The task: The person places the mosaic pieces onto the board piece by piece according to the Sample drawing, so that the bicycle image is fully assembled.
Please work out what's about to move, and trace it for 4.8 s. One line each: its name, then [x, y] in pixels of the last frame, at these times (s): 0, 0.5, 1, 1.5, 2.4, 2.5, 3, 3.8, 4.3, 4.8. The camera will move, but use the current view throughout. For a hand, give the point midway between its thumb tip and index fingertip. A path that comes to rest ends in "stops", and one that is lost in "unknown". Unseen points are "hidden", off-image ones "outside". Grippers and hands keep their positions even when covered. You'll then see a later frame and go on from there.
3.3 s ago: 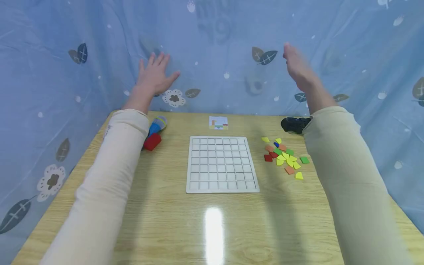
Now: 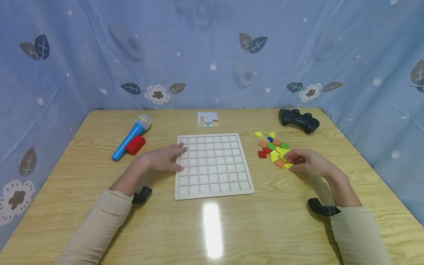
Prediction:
yellow quarter-circle mosaic piece: [288, 166] [290, 167] [290, 165] [291, 159] [246, 144] [241, 144] [215, 149] [205, 153] stops
right hand: [289, 165] [290, 167] [290, 166] [289, 156] [248, 142] [243, 143] [217, 148] [205, 150] [205, 147] [217, 142]

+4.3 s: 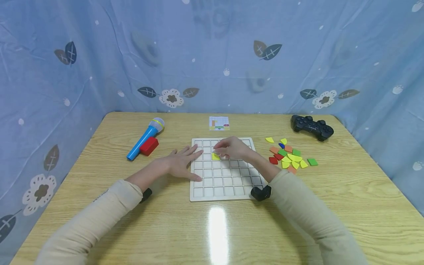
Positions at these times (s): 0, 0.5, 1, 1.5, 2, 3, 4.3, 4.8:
orange square mosaic piece: [288, 149] [288, 149] [288, 149] [288, 149] [289, 147] [289, 141] [232, 149] [217, 155]
right hand: [216, 150] [228, 145] [273, 135] [292, 138] [288, 144] [289, 140] [235, 147] [219, 153]

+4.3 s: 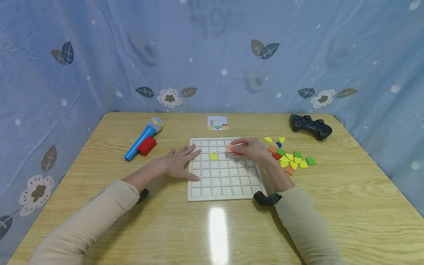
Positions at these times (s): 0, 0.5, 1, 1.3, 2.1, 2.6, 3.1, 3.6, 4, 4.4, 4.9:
orange square mosaic piece: [230, 149] [215, 155] [209, 156] [207, 156] stops
right hand: [233, 147] [217, 152] [211, 153] [211, 150] [217, 147] [256, 143] [286, 150] [297, 160] [294, 161] [289, 168] [290, 167]

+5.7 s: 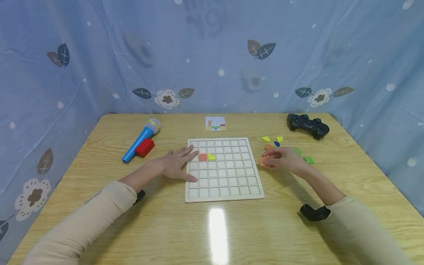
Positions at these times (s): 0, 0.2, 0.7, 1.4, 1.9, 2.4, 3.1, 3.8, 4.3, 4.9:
orange square mosaic piece: [263, 161] [251, 163] [220, 164] [206, 163] stops
right hand: [266, 160] [253, 161] [223, 162] [208, 162] [204, 163] [208, 158] [252, 139] [272, 140] [268, 145] [266, 143]

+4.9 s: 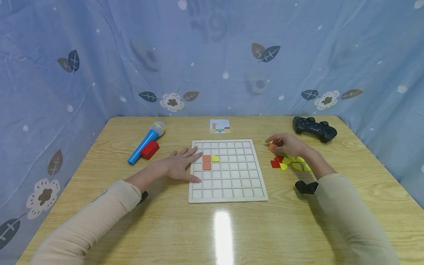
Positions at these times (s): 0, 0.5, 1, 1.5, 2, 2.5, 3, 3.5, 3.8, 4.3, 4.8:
orange square mosaic piece: [272, 147] [266, 145] [245, 156] [224, 168] [211, 173] [208, 174] stops
right hand: [271, 146] [266, 142] [247, 154] [227, 167] [212, 171] [210, 173] [208, 171] [214, 167] [231, 165] [270, 156] [307, 151]

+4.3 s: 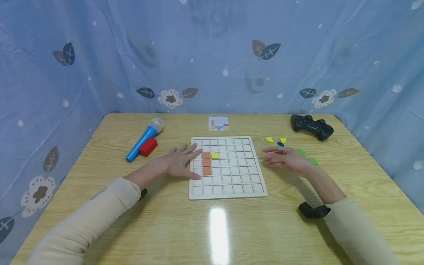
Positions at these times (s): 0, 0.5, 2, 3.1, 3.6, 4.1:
yellow quarter-circle mosaic piece: [305, 165] [305, 165] [304, 164] [258, 168] [232, 172] [216, 179]
right hand: [269, 153] [306, 149] [306, 162] [260, 166] [235, 171] [217, 177]

